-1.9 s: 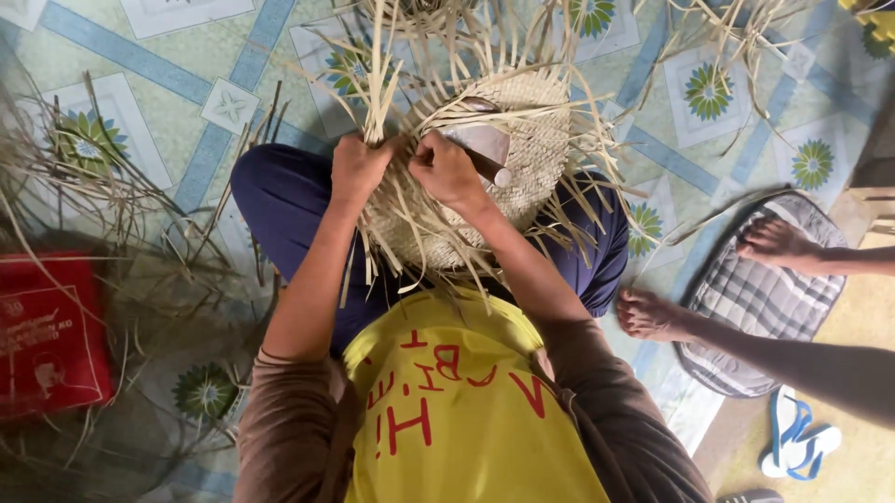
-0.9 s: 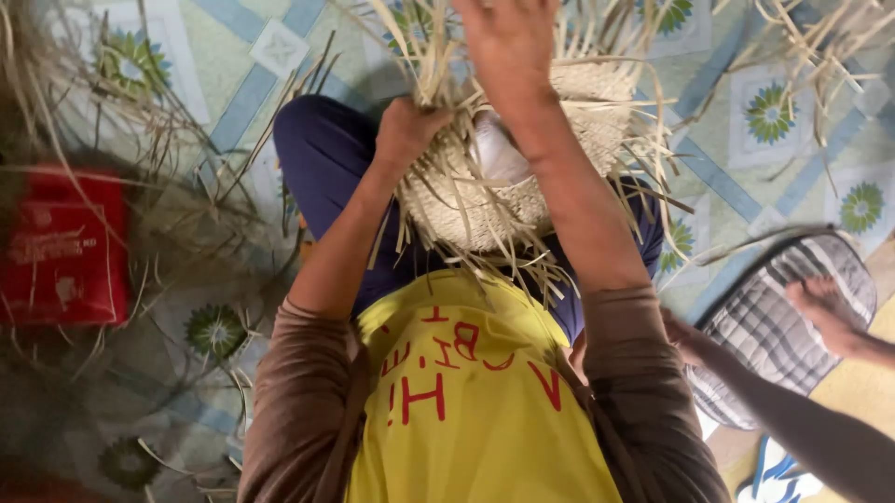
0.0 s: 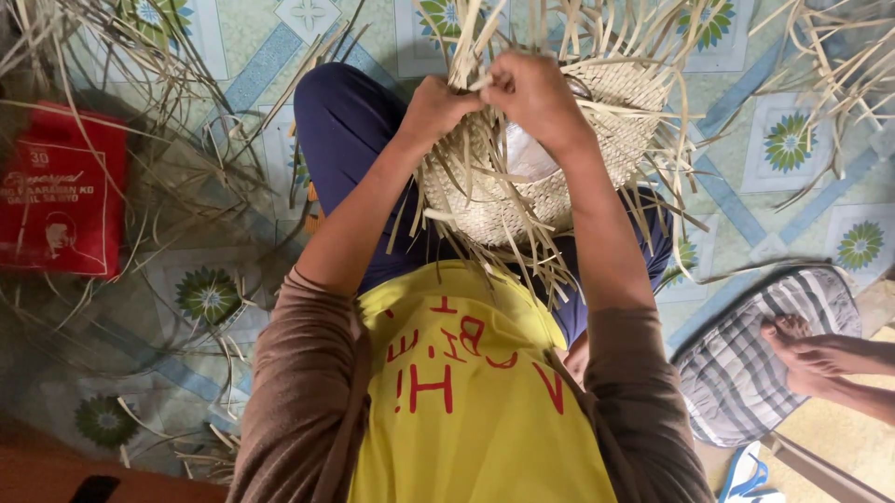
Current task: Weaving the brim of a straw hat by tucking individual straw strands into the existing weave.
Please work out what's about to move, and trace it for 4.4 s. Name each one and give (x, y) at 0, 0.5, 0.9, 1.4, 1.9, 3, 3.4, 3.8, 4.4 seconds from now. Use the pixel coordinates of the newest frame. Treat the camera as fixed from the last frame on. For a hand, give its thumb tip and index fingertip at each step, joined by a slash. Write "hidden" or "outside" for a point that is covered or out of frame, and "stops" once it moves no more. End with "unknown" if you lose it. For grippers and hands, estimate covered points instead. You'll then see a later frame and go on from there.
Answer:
partly woven straw hat: (543, 148) (542, 151) (539, 150) (540, 149) (538, 147) (537, 146) (534, 139) (527, 160) (542, 158)
left hand: (481, 106)/(473, 114) (482, 99)/(474, 112) (490, 104)/(475, 113) (496, 107)/(480, 109) (492, 102)/(479, 109) (492, 93)/(481, 104) (488, 96)/(486, 102) (479, 100)/(478, 100) (482, 94)/(476, 94)
right hand: (486, 94)/(490, 88) (503, 149)/(504, 156) (519, 128)/(514, 123) (506, 96)/(502, 102) (509, 57)/(515, 62) (501, 126)/(497, 135) (493, 142)/(496, 157) (534, 230)/(537, 242) (575, 290)/(569, 290)

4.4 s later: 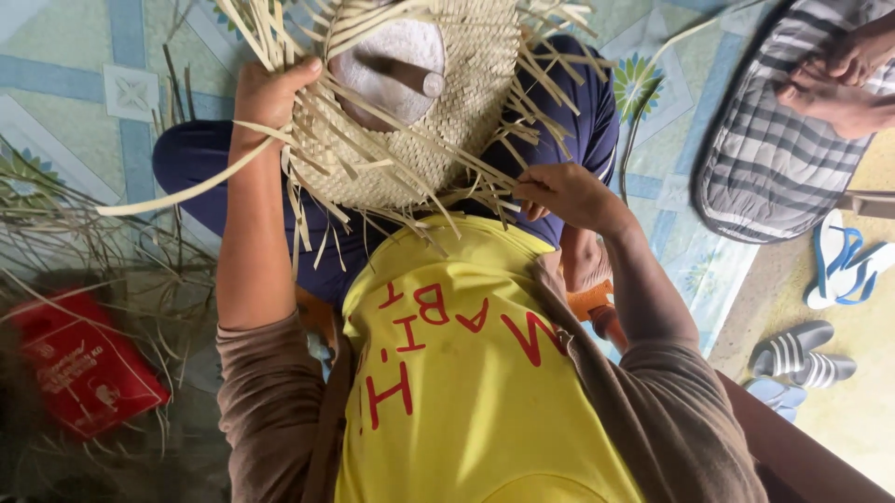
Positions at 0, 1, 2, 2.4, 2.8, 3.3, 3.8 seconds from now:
partly woven straw hat: (406, 87) (399, 66) (403, 59) (387, 44) (374, 88) (392, 93) (390, 86)
left hand: (313, 64)/(311, 67) (289, 113)/(280, 124) (291, 96)/(302, 138) (278, 91)/(287, 106) (114, 205)/(72, 219) (480, 139)/(484, 136) (503, 165)/(510, 166)
right hand: (520, 194)/(518, 197) (292, 98)/(285, 97) (355, 163)/(358, 168) (330, 195)/(325, 196) (453, 196)/(449, 194) (522, 182)/(525, 187) (522, 177)/(518, 175)

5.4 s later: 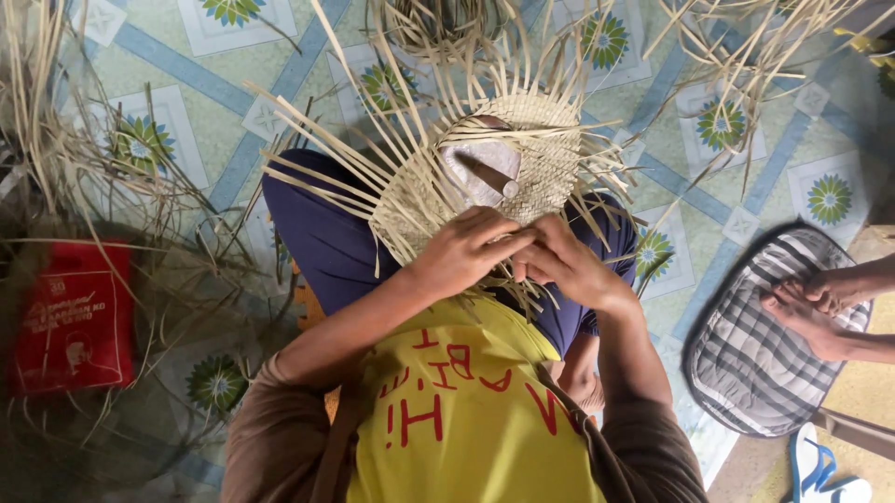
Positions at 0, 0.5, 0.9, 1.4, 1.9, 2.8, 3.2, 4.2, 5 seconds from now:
left hand: (510, 239)/(524, 236) (367, 227)/(360, 230) (323, 266)/(328, 266) (394, 217)/(381, 218) (393, 219)/(387, 206) (359, 173)/(380, 171) (377, 209)/(385, 202) (387, 211)/(391, 216) (386, 210)/(392, 215)
right hand: (531, 245)/(518, 242) (417, 211)/(418, 212) (385, 200)/(391, 201) (386, 203)/(389, 206) (382, 206)/(387, 205) (390, 201)/(389, 206) (392, 196)/(396, 200) (528, 13)/(542, 16) (440, 168)/(437, 162)

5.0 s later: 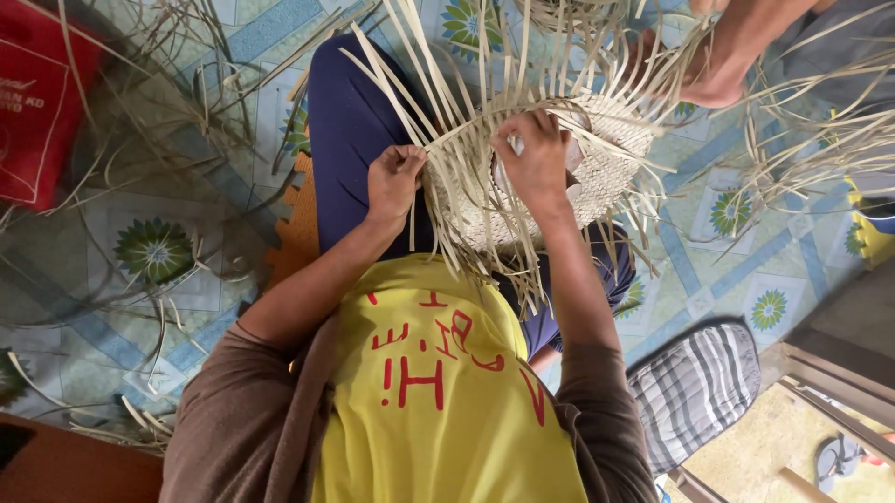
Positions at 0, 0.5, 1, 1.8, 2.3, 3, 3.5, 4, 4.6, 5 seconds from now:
left hand: (421, 150)/(421, 158) (420, 153)/(422, 158) (419, 159)/(423, 157) (423, 151)/(431, 151) (428, 153)/(428, 156) (435, 143)/(439, 155) (432, 142)/(436, 146) (442, 135)/(447, 139) (450, 133)/(454, 134) (458, 126)/(458, 137)
right hand: (497, 137)/(503, 131) (468, 150)/(451, 122) (419, 151)/(422, 152) (435, 150)/(431, 147) (429, 130)/(430, 113) (462, 128)/(441, 140) (440, 128)/(444, 123) (450, 116)/(449, 106) (455, 111)/(455, 105) (466, 120)/(465, 120)

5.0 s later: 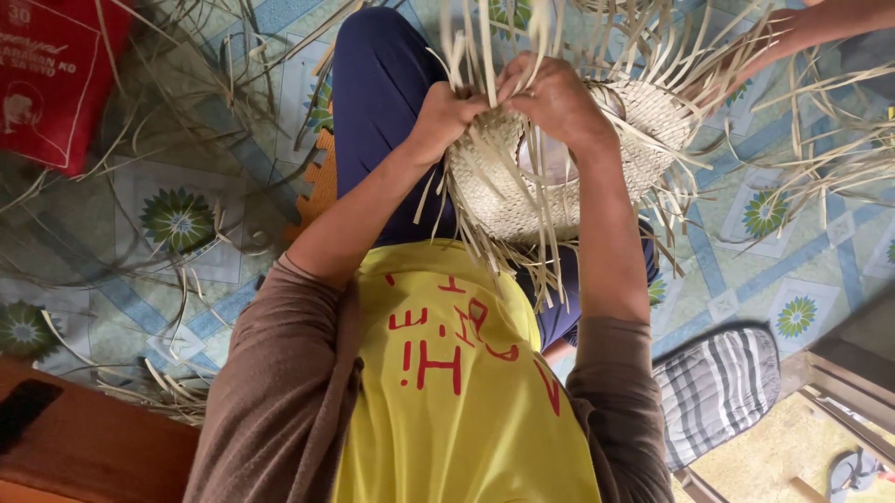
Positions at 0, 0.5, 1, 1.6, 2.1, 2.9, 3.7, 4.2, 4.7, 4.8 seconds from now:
partly woven straw hat: (568, 156) (567, 156) (564, 153) (562, 155) (565, 157) (563, 153) (552, 168) (557, 166) (580, 157) (575, 155)
left hand: (493, 105)/(492, 117) (499, 103)/(496, 113) (501, 98)/(495, 115) (505, 97)/(497, 115) (509, 95)/(478, 124) (500, 94)/(481, 118) (497, 105)/(490, 97) (494, 99)/(489, 94) (501, 98)/(487, 97) (493, 96)/(477, 84)
right hand: (502, 99)/(501, 99) (497, 87)/(514, 88) (506, 75)/(504, 76) (521, 107)/(523, 115) (514, 128)/(509, 152) (499, 145)/(503, 157) (520, 238)/(516, 244) (547, 260)/(541, 264) (551, 257)/(545, 261) (553, 255)/(544, 259)

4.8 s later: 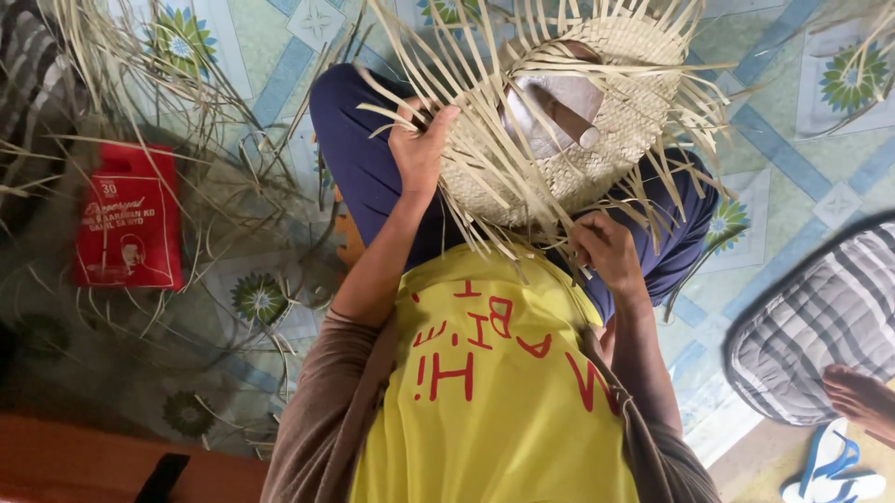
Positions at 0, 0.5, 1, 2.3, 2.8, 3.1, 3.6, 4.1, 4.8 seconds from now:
partly woven straw hat: (557, 120) (566, 129) (559, 133) (555, 124) (533, 137) (532, 136) (530, 129) (530, 131) (533, 124)
left hand: (448, 104)/(434, 100) (483, 142)/(474, 144) (570, 217)/(571, 216) (569, 232)/(572, 226) (305, 187)/(323, 198) (396, 152)/(395, 132) (417, 133)/(421, 160) (447, 109)/(447, 121) (466, 117)/(458, 120)
right hand: (578, 227)/(571, 235) (591, 232)/(588, 229) (587, 230)/(592, 226) (617, 192)/(620, 189) (516, 99)/(497, 97) (443, 119)/(419, 120) (450, 134)/(424, 137) (463, 87)/(454, 85) (437, 58)/(441, 59)

